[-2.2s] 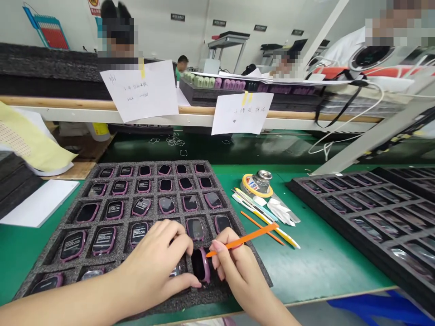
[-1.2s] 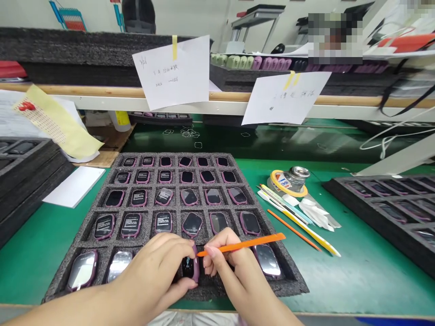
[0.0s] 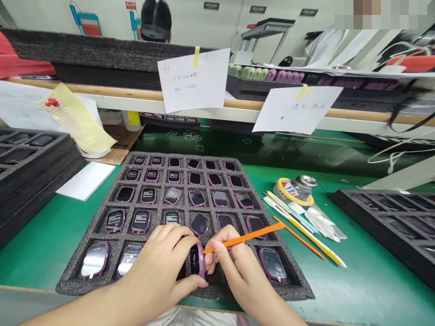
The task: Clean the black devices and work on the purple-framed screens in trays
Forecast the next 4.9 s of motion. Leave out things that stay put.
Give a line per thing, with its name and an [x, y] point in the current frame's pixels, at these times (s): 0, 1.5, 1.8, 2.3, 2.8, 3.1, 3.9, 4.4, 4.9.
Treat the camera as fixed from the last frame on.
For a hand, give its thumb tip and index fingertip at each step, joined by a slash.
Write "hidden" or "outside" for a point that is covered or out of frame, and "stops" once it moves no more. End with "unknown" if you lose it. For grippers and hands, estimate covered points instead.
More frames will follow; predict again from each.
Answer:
orange plastic pry stick: [243, 238] [210, 241] [209, 239] [208, 245] [171, 246] [170, 246] [171, 245] [133, 247] [135, 249]
left hand: [201, 278]/[201, 248] [159, 269]/[169, 260] [162, 278]/[163, 245] [135, 286]/[139, 260] [126, 278]/[129, 263] [129, 284]/[125, 252] [108, 275]/[105, 262] [90, 273]/[97, 262] [94, 275]/[91, 250]
right hand: [215, 236]/[211, 251] [182, 242]/[177, 253] [180, 242]/[176, 256] [166, 252]/[163, 260] [139, 250]/[144, 255] [139, 249]/[143, 255] [139, 247]/[146, 256] [105, 252]/[106, 257] [104, 253]/[107, 260]

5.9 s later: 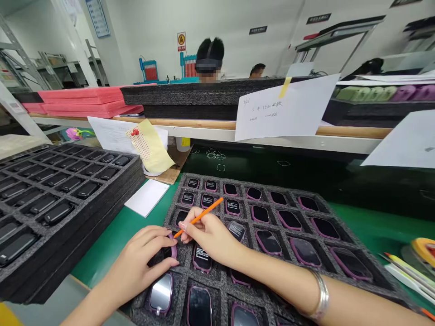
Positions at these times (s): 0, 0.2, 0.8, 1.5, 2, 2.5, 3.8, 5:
orange plastic pry stick: [198, 217] [197, 217] [198, 217] [248, 215] [244, 234] [243, 239] [297, 256] [281, 204]
purple-framed watch screen: [173, 248] [173, 248] [173, 248] hidden hidden hidden [182, 245] [182, 245]
purple-framed watch screen: [202, 257] [202, 257] [202, 257] [202, 257] [202, 257] [202, 257] [240, 264] [240, 265]
left hand: [173, 258]/[176, 246] [174, 256]/[176, 246] [174, 256]/[172, 235] [210, 273]/[213, 261] [203, 272]/[209, 256] [206, 272]/[204, 245] [240, 280]/[248, 267] [244, 243]/[241, 229]
right hand: [176, 222]/[186, 228] [175, 220]/[185, 226] [176, 222]/[186, 229] [223, 215]/[228, 222] [220, 239]/[227, 242] [221, 243]/[225, 247] [265, 256]/[269, 263] [262, 203]/[256, 211]

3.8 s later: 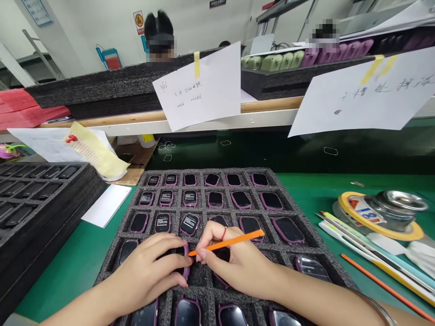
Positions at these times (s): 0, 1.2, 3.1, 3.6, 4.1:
orange plastic pry stick: [226, 243] [214, 195] [211, 198] [210, 198] [223, 193]
left hand: [183, 277]/[190, 261] [189, 238]/[188, 224] unknown
right hand: [198, 250]/[202, 256] [191, 199]/[198, 204] [189, 202]/[198, 208] [188, 202]/[198, 207] [199, 193]/[204, 201]

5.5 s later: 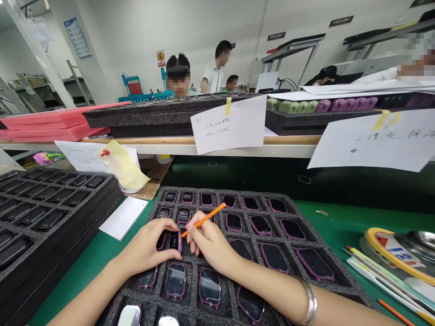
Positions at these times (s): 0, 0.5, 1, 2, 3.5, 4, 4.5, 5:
orange plastic pry stick: [203, 220] [204, 221] [192, 224] [178, 219] [183, 193] [214, 192] [208, 200] [207, 201]
purple-framed watch screen: [160, 240] [156, 242] [152, 237] [152, 237] [154, 241] stops
left hand: [181, 254]/[177, 231] [171, 245]/[165, 243] [155, 245]/[159, 238] [157, 227]/[160, 220] [163, 219]/[163, 207] [191, 222]/[192, 218] [188, 222]/[189, 215] [186, 222]/[183, 207]
right hand: [186, 224]/[189, 228] [184, 225]/[190, 230] [170, 227]/[174, 230] [160, 223]/[168, 226] [172, 197]/[175, 200] [198, 190]/[201, 196] [191, 201]/[197, 204] [192, 203]/[197, 206]

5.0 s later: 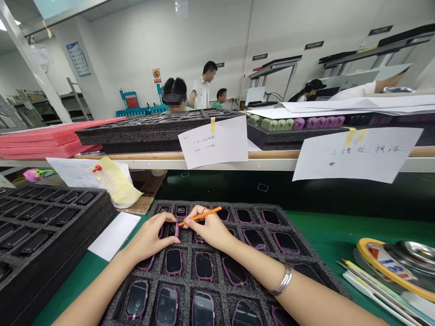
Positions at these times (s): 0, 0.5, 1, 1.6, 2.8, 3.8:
orange plastic pry stick: [200, 216] [222, 211] [228, 206] [222, 211] [197, 195] [200, 194]
left hand: [179, 239]/[177, 222] [188, 237]/[188, 230] [204, 247]/[207, 234] [203, 242]/[198, 227] [181, 214]/[181, 207] [175, 212]/[170, 213]
right hand: [185, 218]/[190, 222] [202, 209]/[207, 214] [213, 203]/[215, 210] [206, 212]/[212, 217] [183, 193]/[183, 195] [184, 194]/[185, 197]

